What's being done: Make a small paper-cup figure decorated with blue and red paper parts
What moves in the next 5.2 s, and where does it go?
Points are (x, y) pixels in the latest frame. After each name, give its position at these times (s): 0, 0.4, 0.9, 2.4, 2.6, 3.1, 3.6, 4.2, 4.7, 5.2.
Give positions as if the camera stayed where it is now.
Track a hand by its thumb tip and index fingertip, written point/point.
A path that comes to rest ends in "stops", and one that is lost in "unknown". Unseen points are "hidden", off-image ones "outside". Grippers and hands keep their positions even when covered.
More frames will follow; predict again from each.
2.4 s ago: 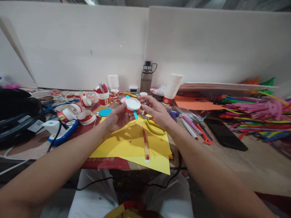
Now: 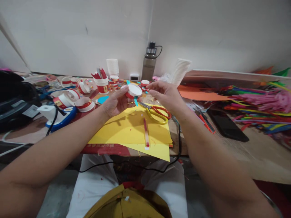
red and white paper-cup figure with blue tabs: (134, 92) (130, 86) (125, 82) (130, 85) stops
red pen: (146, 132) (146, 132) (137, 115) (142, 109) (142, 109) (141, 110) (141, 111) (138, 109) stops
left hand: (127, 84)/(136, 86) (122, 79)/(131, 83) (119, 76)/(126, 80) (126, 83)/(128, 78) (126, 83)/(128, 77) (126, 83)/(129, 79) (126, 83)/(129, 79) stops
right hand: (147, 92)/(145, 90) (150, 120)/(142, 123) (144, 117)/(143, 118) (135, 109)/(138, 105) (134, 110)/(139, 106) stops

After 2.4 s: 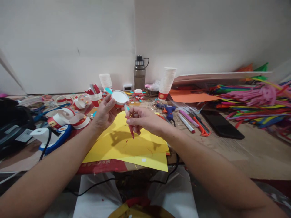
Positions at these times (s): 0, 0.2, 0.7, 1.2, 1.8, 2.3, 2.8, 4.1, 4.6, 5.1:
red pen: (130, 123) (130, 123) (130, 124) (129, 125) (127, 123) (126, 123) (126, 123) (125, 123) (131, 118) (135, 112)
left hand: (115, 98)/(118, 92) (115, 98)/(117, 92) (115, 98)/(118, 93) (115, 98)/(119, 93) (115, 98)/(119, 95) (115, 99)/(119, 95) (114, 98)/(120, 95) (112, 96)/(119, 93) stops
right hand: (126, 122)/(129, 118) (126, 122)/(130, 118) (125, 123)/(129, 119) (125, 123)/(129, 119) (124, 123)/(128, 118) (123, 123)/(129, 118) (124, 123)/(128, 119) (123, 125)/(128, 120) (129, 119)/(125, 119) (135, 114)/(127, 112)

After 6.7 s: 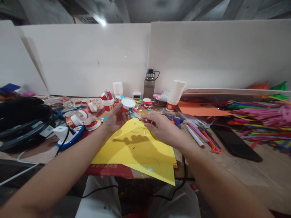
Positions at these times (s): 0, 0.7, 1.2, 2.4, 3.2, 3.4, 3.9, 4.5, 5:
red and white paper-cup figure with blue tabs: (128, 105) (130, 107) (138, 117) (137, 115) (138, 113) (139, 113) stops
red pen: (145, 121) (148, 141) stops
left hand: (123, 100)/(131, 100) (125, 103)/(132, 103) (134, 113)/(142, 112) (131, 106)/(142, 109) (138, 120)/(141, 105) (140, 122)/(140, 104) (141, 125)/(141, 106) (141, 125)/(141, 106) (138, 120)/(143, 110)
right hand: (146, 123)/(139, 122) (147, 130)/(143, 129) (142, 118)/(139, 109) (143, 122)/(142, 108) (143, 120)/(144, 105) (143, 119)/(143, 107) (141, 121)/(141, 108) (141, 121)/(141, 110) (145, 115)/(144, 111)

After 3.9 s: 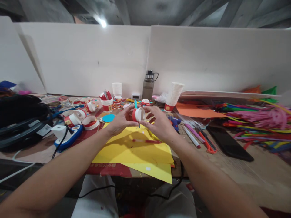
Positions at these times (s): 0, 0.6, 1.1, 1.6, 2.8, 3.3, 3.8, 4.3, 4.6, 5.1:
left hand: (140, 125)/(140, 106) (140, 125)/(140, 107) (137, 120)/(142, 110) (137, 116)/(142, 114) (142, 122)/(138, 120) (141, 120)/(139, 119) (140, 120)/(137, 121) (141, 120)/(137, 121) (141, 119)/(140, 118) (141, 119)/(141, 118)
right hand: (140, 121)/(141, 108) (140, 121)/(141, 110) (144, 116)/(143, 111) (143, 119)/(142, 111) (144, 119)/(142, 115) (143, 119)/(143, 117) stops

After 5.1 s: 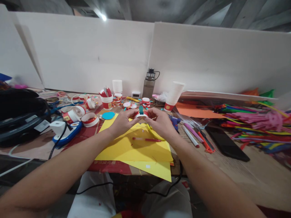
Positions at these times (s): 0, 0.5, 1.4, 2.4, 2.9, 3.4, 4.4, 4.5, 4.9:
red and white paper-cup figure with blue tabs: (141, 114) (132, 111) (135, 114) (133, 117) (138, 125) (134, 129) stops
red pen: (147, 139) (147, 139) (147, 139) (145, 137) (188, 134) (186, 136) (181, 140) stops
left hand: (142, 117)/(141, 116) (132, 108)/(133, 109) (135, 112)/(136, 112) (137, 116)/(135, 114) (139, 123)/(137, 119) (136, 124)/(134, 124) (134, 119)/(129, 122) (133, 118)/(130, 120) (136, 116)/(136, 118)
right hand: (143, 117)/(144, 116) (147, 111)/(147, 112) (142, 118)/(144, 117) (146, 138)/(145, 140) (182, 123)/(181, 124) (179, 126)/(181, 130) (173, 120)/(173, 121) (173, 118)/(172, 119) (171, 113)/(171, 116)

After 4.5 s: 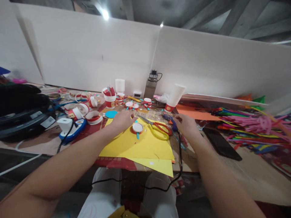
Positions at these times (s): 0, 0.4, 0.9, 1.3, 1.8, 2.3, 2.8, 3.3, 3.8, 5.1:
red paper strip: hidden hidden hidden hidden hidden (112, 90) (118, 83) (128, 101) (133, 106) (147, 114)
left hand: (137, 117)/(134, 119) (140, 115)/(140, 118) (146, 127)/(146, 128) (149, 134)/(147, 134) (149, 133)/(148, 133) (148, 132)/(148, 131) (147, 131)/(147, 132) (130, 97)/(136, 105) (135, 105)/(136, 107) (145, 112)/(148, 119)
right hand: (175, 119)/(173, 120) (173, 114)/(172, 117) (131, 96)/(129, 95) (114, 93)/(115, 93) (114, 94)/(114, 93) (111, 94)/(113, 96) (117, 82)/(117, 83) (132, 109)/(127, 94) (133, 127)/(129, 123) (146, 113)/(151, 108)

